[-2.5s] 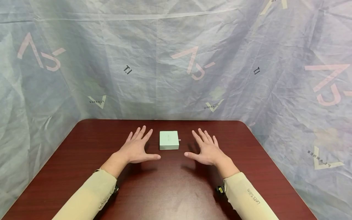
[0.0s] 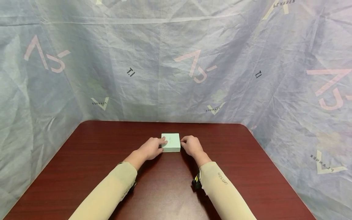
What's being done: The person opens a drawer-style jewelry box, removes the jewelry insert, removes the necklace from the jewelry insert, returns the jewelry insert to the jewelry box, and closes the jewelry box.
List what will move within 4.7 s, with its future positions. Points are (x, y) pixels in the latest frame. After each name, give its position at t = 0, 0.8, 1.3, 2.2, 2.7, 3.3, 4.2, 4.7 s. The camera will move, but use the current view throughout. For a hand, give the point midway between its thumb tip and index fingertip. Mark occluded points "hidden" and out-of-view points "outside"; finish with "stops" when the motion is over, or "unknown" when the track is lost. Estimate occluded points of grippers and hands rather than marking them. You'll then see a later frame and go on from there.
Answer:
right hand: (181, 143) (181, 144) (182, 144) (182, 144) (183, 144) (184, 144) (189, 144) (190, 143)

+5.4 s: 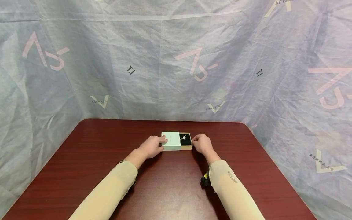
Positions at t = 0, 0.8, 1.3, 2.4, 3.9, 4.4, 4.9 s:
black square jewelry insert: (185, 140) (185, 140) (185, 140) (185, 139) (187, 138) (187, 133) (184, 125)
silver pendant necklace: (184, 137) (184, 137) (184, 137) (184, 137) (186, 137) (186, 132) (183, 123)
right hand: (193, 142) (196, 142) (198, 140) (191, 141) (193, 136) (194, 131) (192, 123)

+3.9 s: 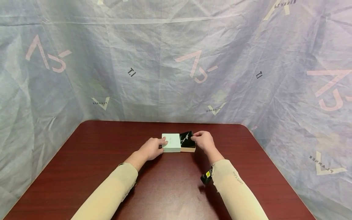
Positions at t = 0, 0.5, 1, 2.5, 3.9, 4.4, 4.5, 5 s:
black square jewelry insert: (187, 139) (187, 135) (184, 126) (177, 124) (176, 125) (178, 125) (178, 126) (181, 126)
silver pendant necklace: (186, 138) (186, 133) (183, 125) (177, 124) (178, 123) (180, 121) stops
right hand: (193, 138) (195, 132) (192, 125) (186, 123) stops

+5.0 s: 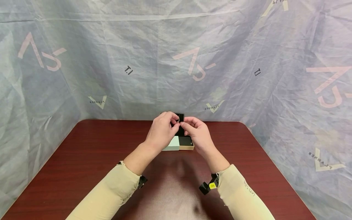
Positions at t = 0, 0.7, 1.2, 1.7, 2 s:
silver pendant necklace: (179, 121) (177, 116) (168, 108) (157, 105) (153, 105)
left hand: (179, 122) (176, 116) (165, 106) (152, 98) (144, 97)

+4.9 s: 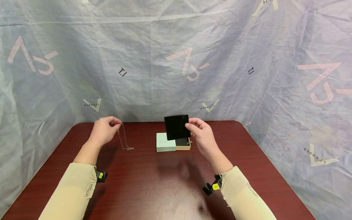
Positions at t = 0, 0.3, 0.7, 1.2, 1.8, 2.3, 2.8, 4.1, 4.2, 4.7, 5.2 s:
black square jewelry insert: (177, 127) (177, 128) (177, 128) (178, 127) (178, 125) (180, 125) (181, 126) (185, 129) (186, 131) (185, 135) (184, 137)
silver pendant necklace: (124, 138) (126, 143) (127, 146) stops
left hand: (120, 124) (123, 134) (124, 140) (123, 146) (132, 140) (151, 141) (161, 145) stops
right hand: (187, 125) (187, 125) (187, 125) (187, 124) (187, 123) (189, 123) (190, 123) (193, 127) (193, 128) (192, 132) (192, 134)

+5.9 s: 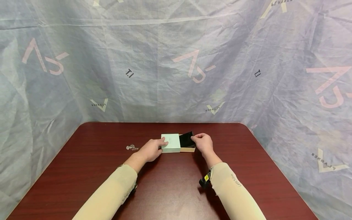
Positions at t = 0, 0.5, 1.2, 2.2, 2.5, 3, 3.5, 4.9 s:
right hand: (194, 139) (193, 140) (195, 139) (196, 144) (195, 144) (194, 144) (193, 144) (187, 144)

